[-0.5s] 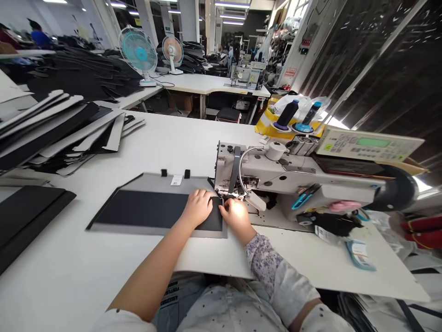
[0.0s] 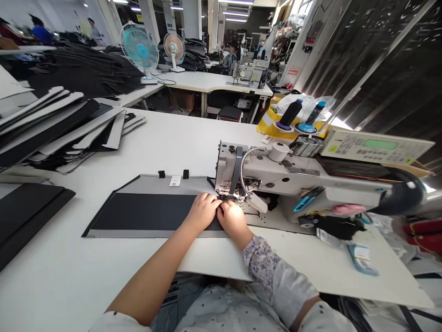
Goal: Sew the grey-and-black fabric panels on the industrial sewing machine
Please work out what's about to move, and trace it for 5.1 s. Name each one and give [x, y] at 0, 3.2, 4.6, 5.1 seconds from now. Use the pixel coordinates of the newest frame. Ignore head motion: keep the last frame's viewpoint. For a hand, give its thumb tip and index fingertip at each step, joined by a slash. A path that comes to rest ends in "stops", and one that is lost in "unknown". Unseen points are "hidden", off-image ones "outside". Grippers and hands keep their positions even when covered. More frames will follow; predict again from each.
grey-and-black panel with tabs and label: [159, 208] [159, 233] [153, 262] [154, 267]
long light grey fabric strip: hidden [190, 243] [195, 262] [196, 265]
right hand: [221, 207]/[220, 210] [195, 246]/[197, 246] [198, 296]/[199, 294] [198, 287]/[190, 278]

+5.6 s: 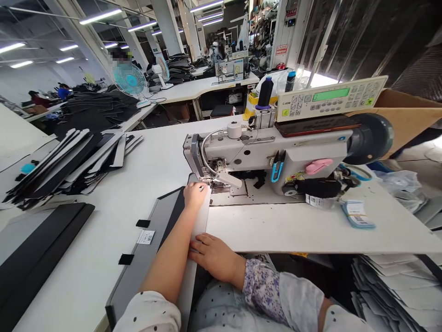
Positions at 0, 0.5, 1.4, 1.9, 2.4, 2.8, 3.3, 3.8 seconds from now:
grey-and-black panel with tabs and label: [156, 249] [160, 248] [164, 247] [169, 226] [176, 204] [180, 191] [184, 178] [184, 170]
long light grey fabric strip: [194, 247] [198, 255] [201, 255] [198, 239] [202, 217] [205, 196] [205, 188] [205, 187]
left hand: [204, 188]/[206, 187] [201, 198]/[210, 191] [199, 200]/[210, 192] [208, 205]/[210, 197] [205, 205]/[209, 195] [205, 203]/[209, 194] [199, 213]/[206, 205] [204, 202]/[209, 198]
right hand: [194, 261]/[189, 256] [206, 249]/[198, 245] [210, 252]/[210, 253] [209, 239]/[207, 239] [210, 232]/[206, 231] [208, 239]/[205, 237] [208, 226]/[204, 226] [212, 207]/[209, 207]

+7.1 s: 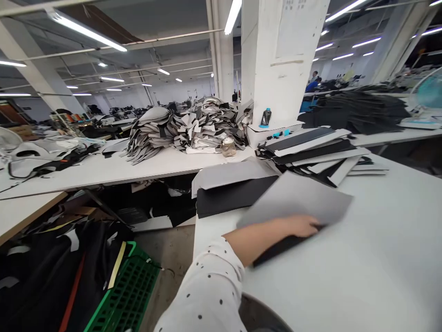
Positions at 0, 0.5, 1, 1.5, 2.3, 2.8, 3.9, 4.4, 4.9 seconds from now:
grey fabric panel with cut corners: [297, 210] outside outside outside outside outside outside [366, 310] [368, 305]
left hand: [317, 233]/[323, 234] outside outside outside outside outside outside outside outside

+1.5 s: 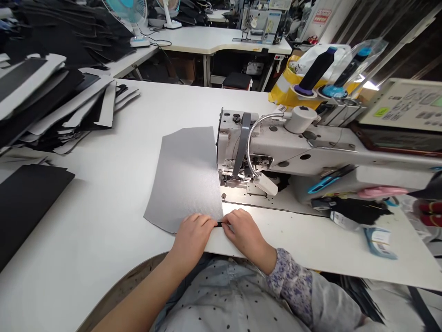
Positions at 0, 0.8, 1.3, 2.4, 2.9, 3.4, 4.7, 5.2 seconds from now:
grey fabric panel with cut corners: [186, 179] [195, 156] [197, 146] [198, 143] [150, 220] [151, 215] [170, 215] [166, 230]
black rectangular fabric strip: hidden hidden hidden hidden hidden hidden outside [131, 207]
left hand: [209, 226]/[215, 227] [212, 196]/[216, 196] [213, 183]/[217, 185] [209, 174]/[210, 171] [216, 218]/[213, 219] [218, 192]/[225, 185] [1, 226]/outside [146, 219]/[170, 204]
right hand: [225, 223]/[224, 226] [225, 200]/[223, 196] [225, 190]/[223, 184] [225, 188]/[224, 181] [222, 195]/[229, 201] [224, 193]/[226, 200] [220, 198]/[231, 205] [225, 194]/[230, 200]

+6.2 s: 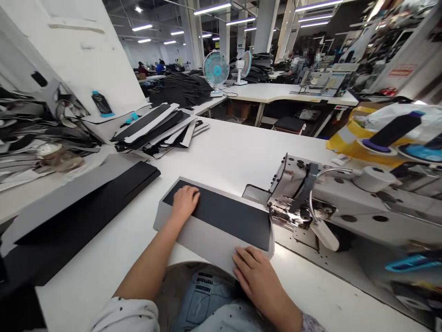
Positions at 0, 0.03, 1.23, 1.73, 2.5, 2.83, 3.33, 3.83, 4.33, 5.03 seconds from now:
grey fabric panel with cut corners: [213, 231] [213, 231] [211, 216] [217, 202] [222, 191] [214, 203] [204, 224] [209, 216] [217, 201] [213, 216]
black rectangular fabric strip: [215, 211] [217, 211] [216, 200] [221, 188] [227, 179] [219, 189] [208, 207] [212, 201] [219, 188] [210, 202]
left hand: [200, 195]/[199, 192] [191, 192]/[190, 190] [259, 222]/[263, 209] [261, 214]/[272, 215] [257, 215]/[260, 209] [257, 217]/[257, 216] [264, 218]/[270, 213] [260, 221]/[273, 220] [258, 205]/[267, 210] [259, 208]/[261, 206]
right hand: [238, 269]/[232, 258] [237, 270]/[230, 258] [276, 221]/[270, 216] [276, 223]/[270, 220] [276, 217]/[273, 215] [271, 216]/[276, 218] [269, 224]/[267, 219] [271, 227]/[269, 227] [275, 221]/[271, 214] [333, 238]/[328, 229]

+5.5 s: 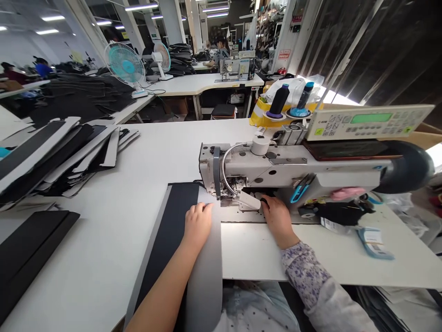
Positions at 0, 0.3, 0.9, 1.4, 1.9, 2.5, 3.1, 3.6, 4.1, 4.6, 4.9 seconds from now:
grey fabric panel with cut corners: [189, 263] [191, 252] [193, 245] [192, 244] [192, 233] [199, 220] [197, 222] [195, 225] [194, 223] [194, 209] [196, 207]
black rectangular fabric strip: [168, 244] [172, 233] [174, 228] [174, 228] [176, 217] [182, 202] [181, 205] [176, 210] [175, 211] [178, 199] [179, 201]
small black fabric tab: [263, 201] [262, 197] [219, 206] [222, 201] [223, 203] hidden hidden hidden hidden hidden hidden
small white label: hidden hidden hidden hidden hidden [316, 219] [308, 221] [215, 202] [216, 203] hidden hidden
left hand: [206, 213]/[212, 206] [207, 204]/[210, 200] [207, 207]/[212, 200] [213, 210]/[218, 204] [211, 202]/[212, 202] [210, 213]/[212, 203] [219, 215]/[218, 208] [210, 199]/[207, 202] [214, 205]/[214, 205] [207, 196]/[211, 198] [225, 217]/[226, 210]
right hand: [264, 201]/[261, 196] [263, 199]/[262, 194] [223, 208]/[218, 203] [225, 203]/[223, 199] [231, 207]/[222, 203] [313, 220]/[309, 218] [311, 223]/[308, 225] [221, 210]/[220, 209] [230, 207]/[229, 207] [265, 194]/[263, 194] [235, 208]/[234, 209]

